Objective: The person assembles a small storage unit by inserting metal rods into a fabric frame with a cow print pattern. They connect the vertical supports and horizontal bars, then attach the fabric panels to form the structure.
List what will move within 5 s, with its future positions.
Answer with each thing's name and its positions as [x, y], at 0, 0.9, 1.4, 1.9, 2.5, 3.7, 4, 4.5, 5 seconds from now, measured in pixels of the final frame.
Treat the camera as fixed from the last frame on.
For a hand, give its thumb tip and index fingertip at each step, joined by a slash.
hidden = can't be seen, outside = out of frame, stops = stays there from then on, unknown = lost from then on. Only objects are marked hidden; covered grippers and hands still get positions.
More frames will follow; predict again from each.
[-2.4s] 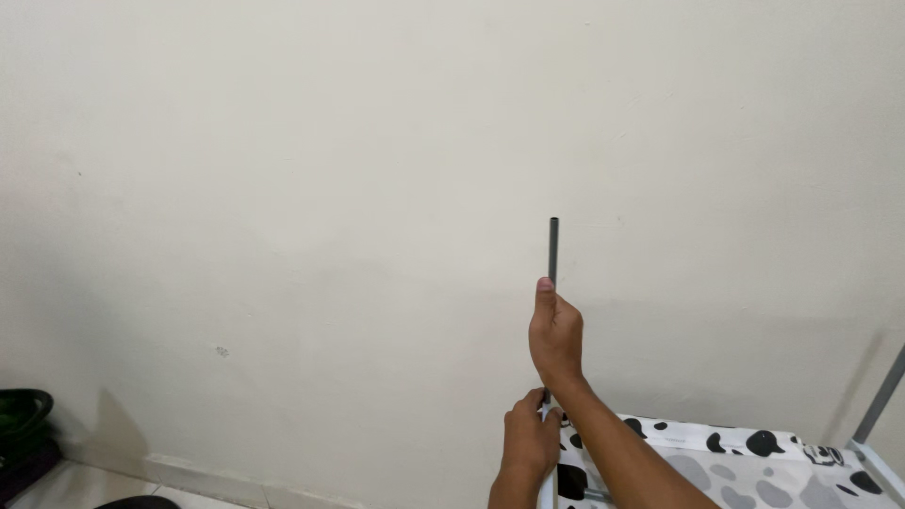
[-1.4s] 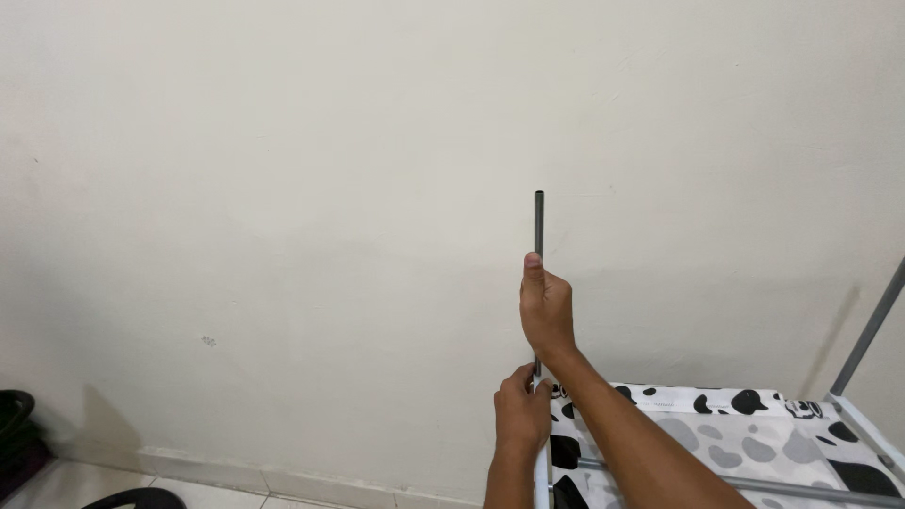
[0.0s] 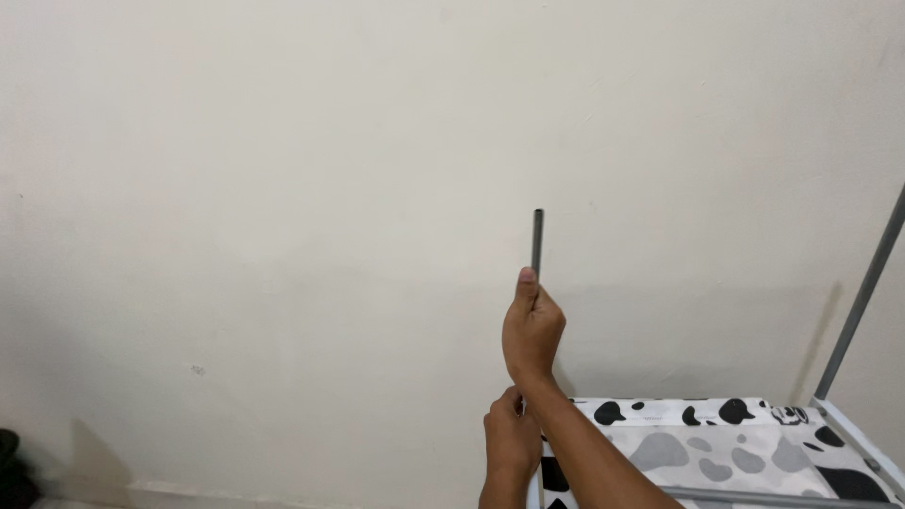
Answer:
gray metal rod: [532, 304] [649, 398] [680, 436] [691, 465] [722, 478] stops
gray metal rod: hidden outside outside outside outside outside outside outside [721, 467]
left hand: [535, 400]/[530, 393] [516, 390]/[500, 373] [497, 374]/[475, 356] [625, 458]/[617, 435] [746, 500]/[726, 454] outside outside outside outside
right hand: [524, 271]/[524, 323] [625, 397]/[621, 401] [674, 449]/[645, 425] [674, 457]/[647, 430] outside outside outside outside [713, 483]/[693, 461]

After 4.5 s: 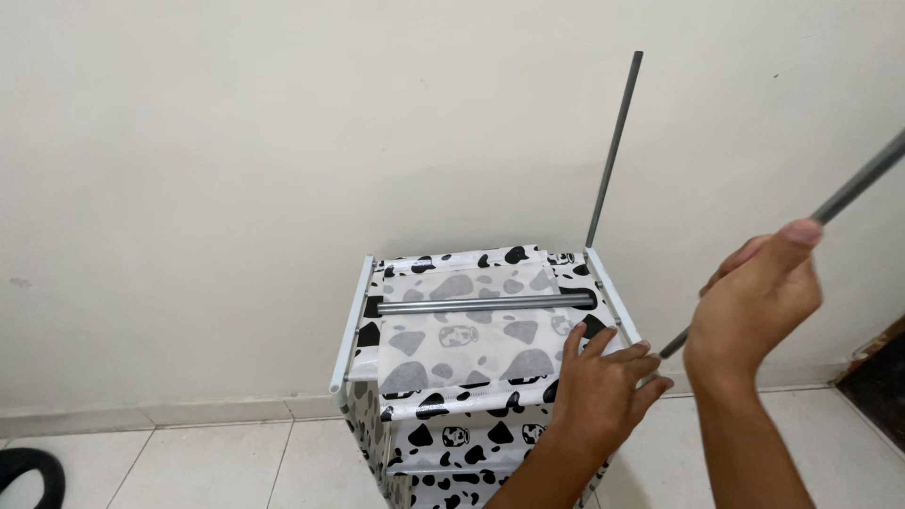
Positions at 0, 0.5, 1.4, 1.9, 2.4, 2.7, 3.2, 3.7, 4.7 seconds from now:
gray metal rod: [485, 307] [485, 307] [468, 305] [490, 303] [490, 303] [490, 303] [490, 303] [490, 303] [481, 285]
gray metal rod: [792, 238] [500, 304] [468, 310] [489, 308] [489, 308] [489, 308] [489, 308] [489, 308] hidden
gray metal rod: [614, 148] [614, 148] [614, 148] [614, 148] [620, 145] [618, 145] [619, 144] [626, 144] [522, 251]
left hand: [665, 385]/[654, 364] [566, 405]/[560, 381] [406, 317]/[408, 300] [521, 275]/[511, 257] [598, 255]/[586, 264] [602, 254]/[592, 260] [604, 255]/[595, 253] [605, 257]/[595, 259] [451, 273]/[446, 267]
right hand: [787, 224]/[723, 272] [491, 315]/[484, 305] [506, 316]/[500, 298] [597, 191]/[606, 176] [624, 116]/[606, 144] [632, 104]/[616, 152] [637, 103]/[621, 153] [638, 104]/[620, 153] [483, 252]/[472, 256]

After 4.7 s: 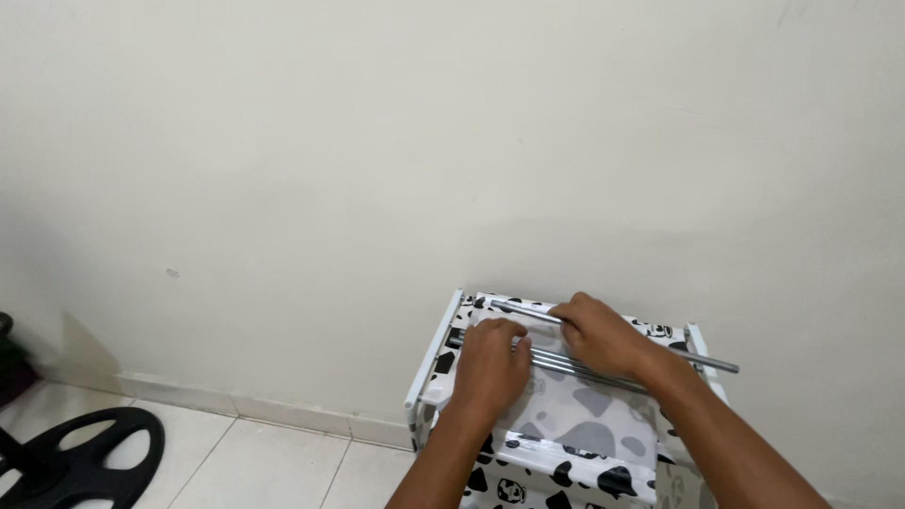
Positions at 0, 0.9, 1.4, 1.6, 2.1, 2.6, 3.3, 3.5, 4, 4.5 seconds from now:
gray metal rod: [563, 363] [547, 351] [562, 354] [562, 354] hidden hidden hidden hidden hidden hidden
gray metal rod: [614, 335] [546, 344] hidden hidden hidden hidden hidden hidden hidden hidden
cow print fabric panel: [566, 396] [566, 396] [540, 374] [545, 371] [540, 365] [552, 391] [557, 409] [574, 452] outside outside
left hand: [531, 341]/[525, 332] [491, 425]/[500, 407] [506, 428]/[514, 410] [499, 423]/[509, 401] [501, 378]/[503, 347] [501, 413]/[506, 386] [504, 408]/[522, 387] [509, 446]/[530, 423] outside outside
right hand: [568, 324]/[553, 324] [533, 329]/[525, 320] [571, 313]/[573, 298] [579, 320]/[577, 307] [573, 360]/[577, 360] [564, 398]/[564, 359] [578, 412]/[580, 399] [596, 449]/[596, 441] outside outside

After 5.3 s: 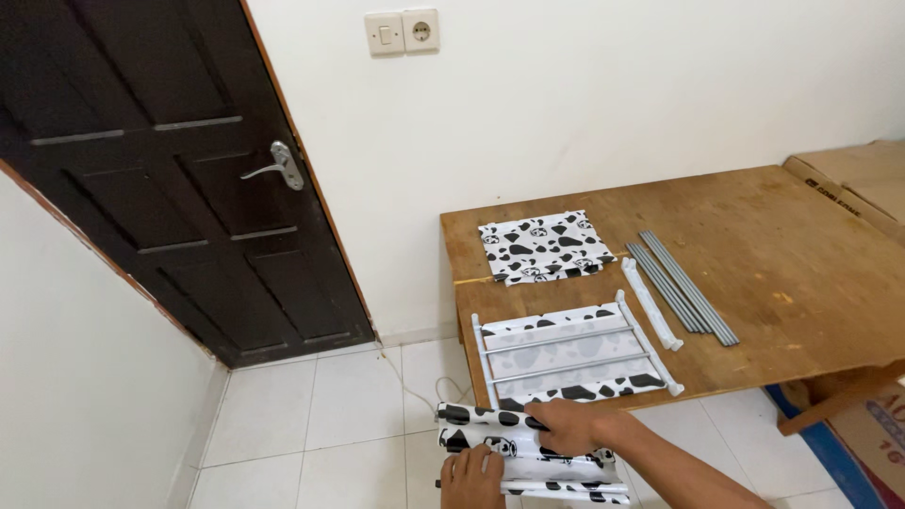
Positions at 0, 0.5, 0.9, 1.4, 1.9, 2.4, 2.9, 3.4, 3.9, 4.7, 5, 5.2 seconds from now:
gray metal rod: hidden hidden hidden hidden [557, 337] [562, 338] [559, 349] [567, 341] [655, 303] stops
cow print fabric panel: [530, 455] [571, 375] [558, 363] [567, 354] [569, 333] [572, 335] [565, 348] [566, 347] [570, 339] stops
left hand: [491, 478]/[495, 462] [542, 410]/[541, 406] [543, 401]/[540, 396] [553, 399]/[534, 377] [542, 344]/[519, 310] [542, 353]/[528, 331] [537, 373]/[525, 355] [538, 370]/[514, 343] [563, 354]/[548, 336] stops
right hand: [541, 438]/[537, 424] [577, 358]/[567, 350] [570, 350]/[553, 337] [579, 326]/[581, 307] [608, 322]/[610, 300] [586, 346]/[576, 325] [582, 349]/[572, 334] [584, 340]/[582, 332] [653, 315]/[663, 315] [654, 316]/[664, 312] stops

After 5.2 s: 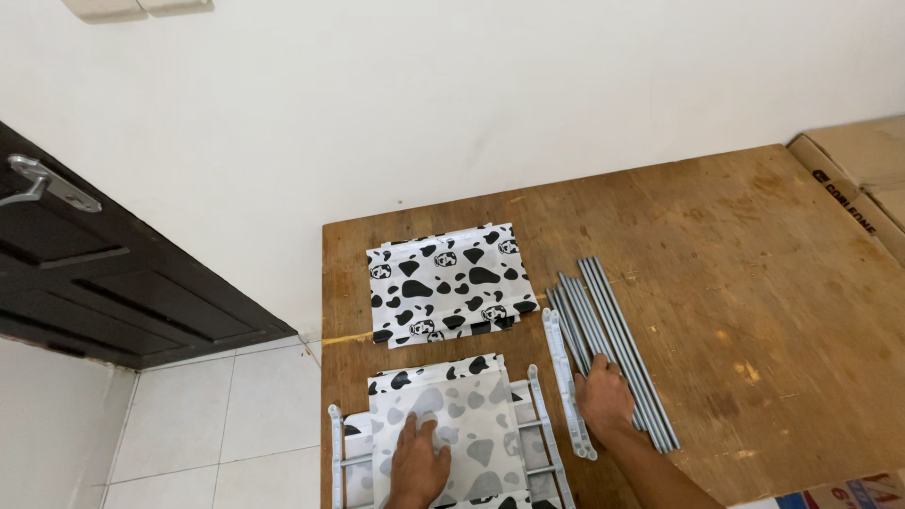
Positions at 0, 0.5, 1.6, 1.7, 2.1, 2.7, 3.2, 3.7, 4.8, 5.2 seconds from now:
cow print fabric panel: [447, 441] [446, 440] [441, 414] [434, 405] [404, 316] [439, 277] [426, 269] stops
cow print shelf with rods and plastic sides: [447, 458] [447, 458] [447, 458] [447, 458] [447, 458] [447, 458] [439, 425] [455, 448] [437, 430] [430, 430]
left hand: [445, 450]/[431, 421] [445, 450]/[432, 423] [394, 401]/[394, 400] [384, 383]/[388, 377] [368, 322]/[331, 296] [374, 440]/[350, 420] [367, 446]/[353, 431] [347, 459]/[330, 444] [310, 393]/[317, 412] [291, 376]/[305, 399]
right hand: [576, 378]/[600, 367] [580, 375]/[599, 370] [509, 402]/[516, 405] [503, 397]/[509, 401] [474, 336]/[470, 333] [475, 319]/[472, 321] [470, 321]/[466, 331] [539, 404]/[551, 401] [527, 342]/[524, 359] [516, 334]/[517, 354]

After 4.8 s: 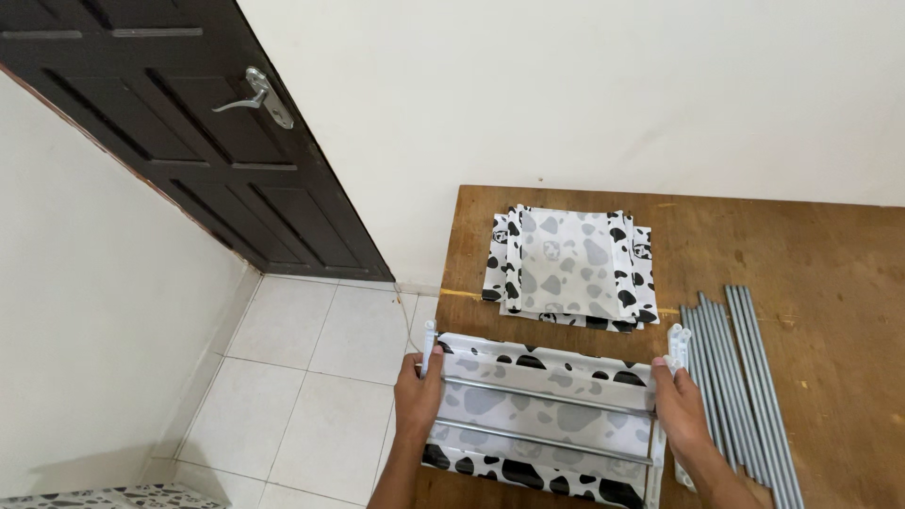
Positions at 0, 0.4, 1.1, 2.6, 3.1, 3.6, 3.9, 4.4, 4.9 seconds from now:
cow print shelf with rods and plastic sides: [540, 420] [531, 416] [535, 415] [536, 380] [536, 370] [540, 371] [540, 372] [540, 379] [532, 361]
left hand: [437, 349]/[436, 366] [426, 329]/[430, 352] [425, 327]/[427, 346] [418, 349]/[426, 381] [416, 347]/[424, 373] [417, 344]/[424, 365] [418, 349]/[427, 376] [424, 352]/[429, 384] [416, 346]/[423, 373]
right hand: [659, 363]/[648, 379] [651, 352]/[644, 372] [654, 345]/[646, 368] [661, 339]/[644, 348] [667, 339]/[649, 373] [668, 343]/[654, 383] [671, 344]/[657, 377] [671, 349]/[656, 385] [647, 375]/[645, 394]

